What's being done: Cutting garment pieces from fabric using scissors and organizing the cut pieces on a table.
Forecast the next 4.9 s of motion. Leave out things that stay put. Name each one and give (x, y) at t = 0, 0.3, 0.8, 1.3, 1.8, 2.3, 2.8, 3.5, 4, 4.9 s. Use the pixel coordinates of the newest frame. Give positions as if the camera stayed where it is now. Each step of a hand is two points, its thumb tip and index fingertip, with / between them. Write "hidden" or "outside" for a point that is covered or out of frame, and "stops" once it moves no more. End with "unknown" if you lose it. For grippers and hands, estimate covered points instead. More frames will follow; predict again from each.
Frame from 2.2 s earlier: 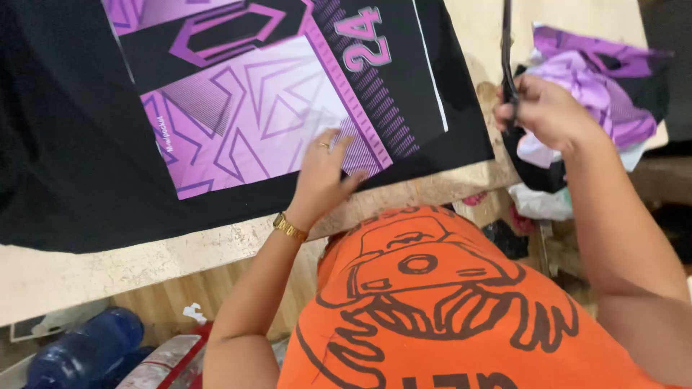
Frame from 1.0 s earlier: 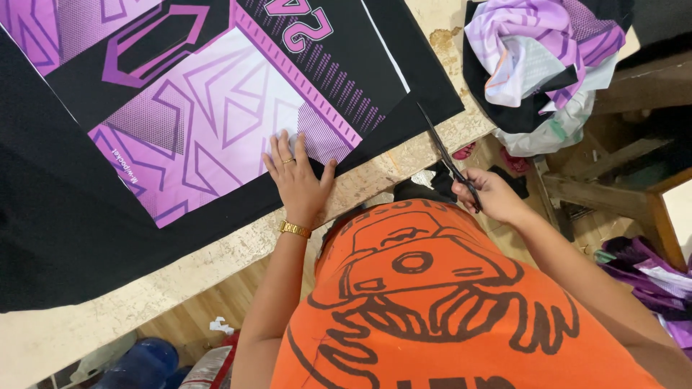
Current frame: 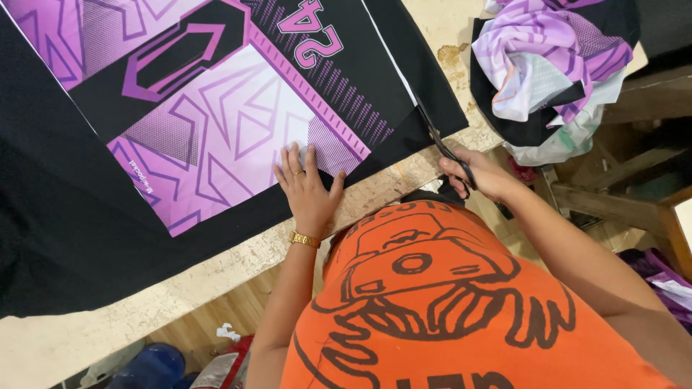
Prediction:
black-handled scissors: (442, 148) (439, 147) (428, 131) (416, 111) (409, 91) (401, 77) (390, 56) (377, 31) (367, 11) outside
right hand: (438, 161)/(448, 174) (431, 165)/(447, 174) (419, 150)/(437, 162) (408, 134)/(428, 150) (401, 113)/(421, 131) (392, 95)/(413, 116) (383, 74)/(402, 97) (371, 51)/(396, 62) (357, 26)/(381, 46) outside/(362, 2)

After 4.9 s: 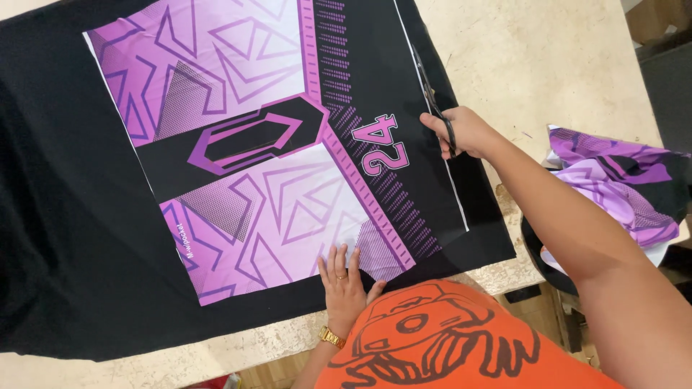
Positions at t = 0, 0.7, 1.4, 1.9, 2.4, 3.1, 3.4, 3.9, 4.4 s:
black-handled scissors: (432, 103) (423, 74) (415, 52) (410, 36) (400, 10) outside outside outside (411, 1)
narrow black fabric strip: hidden hidden (444, 107) (444, 107) (444, 107) (444, 107) (444, 107) (444, 107) (420, 51)
right hand: (420, 116)/(442, 134) (407, 76)/(427, 104) (400, 59)/(419, 80) (391, 43)/(412, 64) (381, 20)/(405, 39) outside/(398, 3) outside/(399, 2) outside (400, 31)/(427, 25)

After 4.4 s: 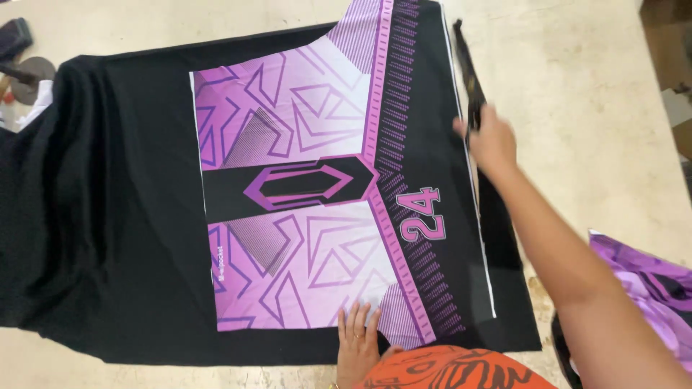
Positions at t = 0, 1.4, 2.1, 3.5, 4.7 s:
black-handled scissors: (470, 99) outside outside (205, 359) (200, 319)
left hand: (406, 346)/(378, 310) (188, 362)/(174, 346) (171, 376)/(164, 355) (177, 372)/(159, 355) (175, 374)/(158, 357)
right hand: (457, 121)/(481, 120) outside outside (191, 372)/(208, 384) (181, 324)/(204, 338)

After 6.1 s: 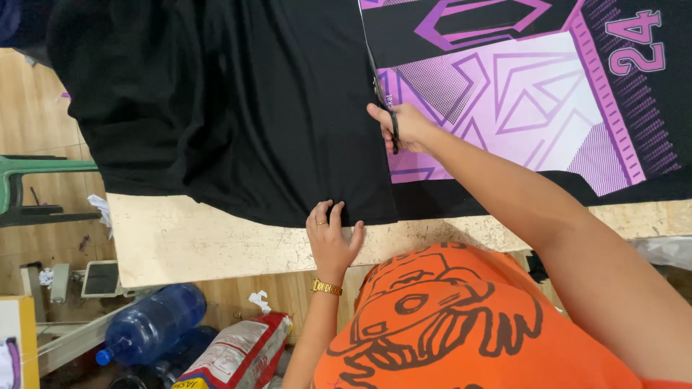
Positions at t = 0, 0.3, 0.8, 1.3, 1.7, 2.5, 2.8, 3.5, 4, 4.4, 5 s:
black-handled scissors: (382, 99) (376, 74) (372, 50) (370, 21) outside outside outside outside outside outside (555, 230)
left hand: (360, 220)/(341, 204) (359, 220)/(341, 203) (360, 218)/(342, 202) (361, 216)/(345, 200) (361, 215)/(345, 199) (359, 211)/(342, 196) (358, 209)/(343, 195) (359, 216)/(342, 202) (360, 216)/(342, 203) (364, 219)/(343, 202) (375, 227)/(357, 207)
right hand: (366, 104)/(382, 128) (361, 73)/(375, 106) (356, 49)/(370, 83) (357, 23)/(372, 56) outside/(368, 35) outside/(362, 4) outside outside outside outside (561, 264)/(563, 267)

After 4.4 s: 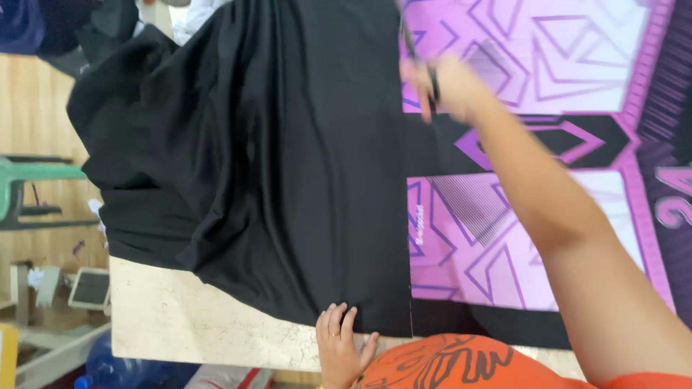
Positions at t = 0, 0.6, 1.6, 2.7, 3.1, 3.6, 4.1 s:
black-handled scissors: (416, 63) (576, 378) outside outside outside (658, 382) (648, 373)
left hand: (375, 333)/(354, 311) (385, 345)/(370, 325) (634, 346)/(620, 314) (639, 350)/(614, 312) (634, 373)/(621, 345) (628, 372)/(622, 343) (622, 370)/(617, 343)
right hand: (400, 67)/(426, 114) outside outside outside outside outside outside

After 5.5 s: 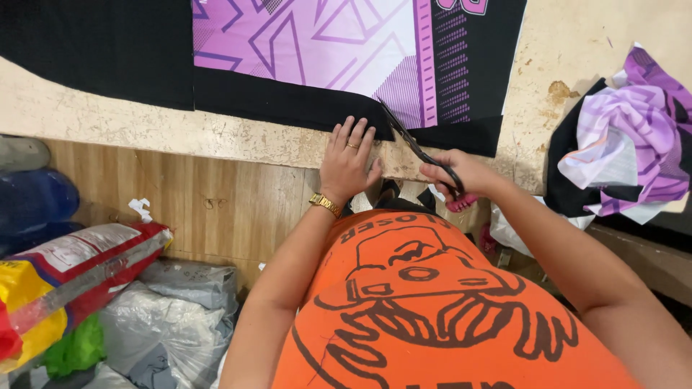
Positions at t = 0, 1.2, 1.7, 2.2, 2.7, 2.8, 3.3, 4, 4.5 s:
black-handled scissors: (417, 149) (411, 104) (394, 96) (380, 92) (363, 91) (363, 90) (339, 89) (295, 79) (289, 74)
right hand: (419, 167)/(433, 181) (428, 128)/(453, 119) (414, 117)/(439, 106) (396, 110)/(421, 102) (377, 107)/(402, 99) (378, 109)/(403, 101) (347, 106)/(374, 100) (302, 98)/(329, 90) (295, 88)/(325, 86)

